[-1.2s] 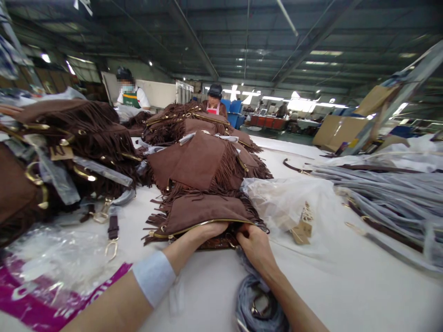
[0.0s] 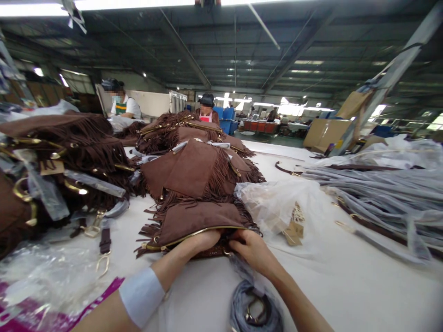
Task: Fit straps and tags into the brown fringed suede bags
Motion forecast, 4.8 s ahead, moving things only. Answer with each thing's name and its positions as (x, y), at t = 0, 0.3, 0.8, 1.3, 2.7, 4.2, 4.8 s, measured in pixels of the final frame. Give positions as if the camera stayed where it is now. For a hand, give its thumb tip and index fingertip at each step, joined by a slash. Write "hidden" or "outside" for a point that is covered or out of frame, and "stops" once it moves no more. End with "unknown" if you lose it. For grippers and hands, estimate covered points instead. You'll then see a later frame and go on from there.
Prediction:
brown fringed suede bag: (199, 224) (198, 225) (196, 222) (193, 223) (198, 223) (209, 234) (198, 245)
coiled plastic-wrapped strap: (255, 307) (255, 307) (255, 307) (255, 307) (255, 307) (220, 285) (210, 266)
right hand: (234, 244)/(230, 246) (242, 249)/(239, 247) (244, 230)/(243, 235) (245, 228)/(243, 236) (241, 235)/(245, 250) (237, 300)/(225, 286) (209, 301)/(202, 297)

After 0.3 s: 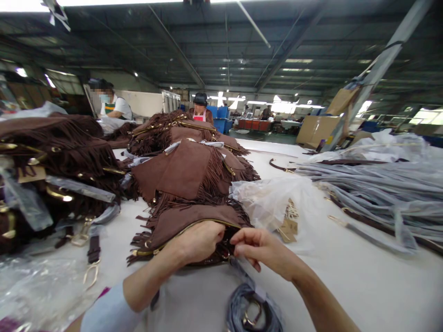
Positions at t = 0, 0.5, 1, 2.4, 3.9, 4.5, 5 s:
brown fringed suede bag: (190, 229) (188, 226) (185, 227) (190, 226) (199, 241) (186, 254) (190, 240)
coiled plastic-wrapped strap: (253, 310) (253, 310) (253, 310) (253, 310) (214, 290) (205, 270) (199, 259)
left hand: (219, 237)/(223, 244) (229, 230)/(228, 230) (228, 231)/(229, 234) (228, 234)/(229, 239) (199, 232)/(199, 241) (134, 297)/(151, 284) (134, 263)/(141, 270)
right hand: (236, 251)/(233, 248) (237, 231)/(237, 236) (239, 228)/(237, 237) (236, 235)/(240, 251) (233, 303)/(220, 290) (204, 306)/(198, 302) (227, 264)/(215, 268)

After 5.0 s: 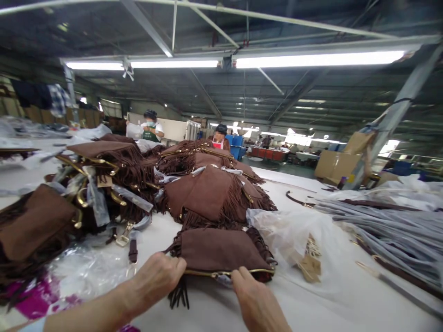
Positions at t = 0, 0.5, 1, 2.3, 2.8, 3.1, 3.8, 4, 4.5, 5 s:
brown fringed suede bag: (221, 253) (217, 256) (207, 249) stops
brown paper tag with string: hidden hidden (311, 258) (315, 274) (303, 274) (316, 281) (314, 283) (292, 288) (295, 306) (297, 322)
left hand: (169, 267)/(174, 275) (164, 259)/(172, 258) (230, 291)/(245, 265) (305, 290)/(300, 271) (289, 273)/(296, 279) (270, 252)/(277, 260) (275, 253)/(270, 263) (272, 250)/(263, 255) (266, 279)/(261, 277) (248, 288)/(252, 290)

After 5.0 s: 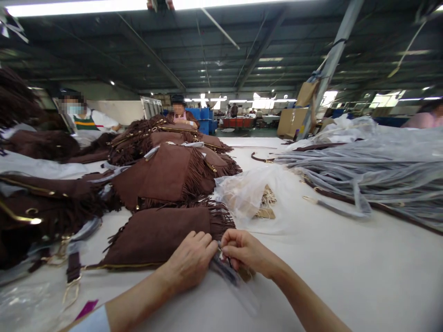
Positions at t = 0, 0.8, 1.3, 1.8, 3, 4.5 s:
brown fringed suede bag: (163, 237) (160, 232) (156, 233) (157, 233) (154, 234) (152, 239)
left hand: (208, 256)/(213, 255) (188, 239)/(203, 238) (187, 241)/(203, 229) (187, 243)/(207, 224) (189, 247)/(199, 246) (196, 252)/(202, 256)
right hand: (221, 250)/(225, 251) (208, 259)/(207, 270) (214, 247)/(215, 259) (209, 237)/(211, 246) (208, 245)/(207, 255) (205, 259)/(205, 263)

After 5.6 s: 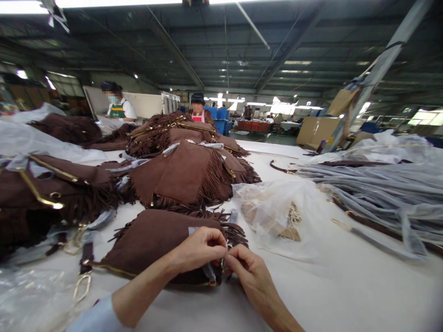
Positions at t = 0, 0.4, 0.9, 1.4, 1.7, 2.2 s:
brown paper tag with string: hidden hidden hidden (242, 299) (244, 308) (236, 279)
left hand: (224, 254)/(226, 254) (223, 254)/(222, 256) (222, 258)/(221, 256) (223, 251)/(219, 248) (219, 249)/(216, 246) (226, 274)/(231, 261)
right hand: (225, 253)/(227, 268) (227, 254)/(230, 268) (226, 253)/(229, 263) (245, 292)/(239, 278) (246, 287)/(242, 284) (234, 261)/(225, 262)

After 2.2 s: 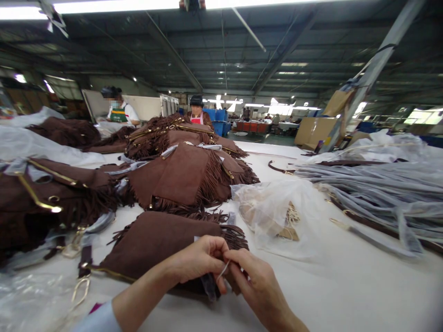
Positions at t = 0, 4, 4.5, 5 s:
coiled plastic-wrapped strap: (99, 225) (120, 239) (147, 261) (147, 261)
left hand: (224, 275)/(229, 262) (142, 252)/(145, 251) outside/(105, 264) outside/(85, 286)

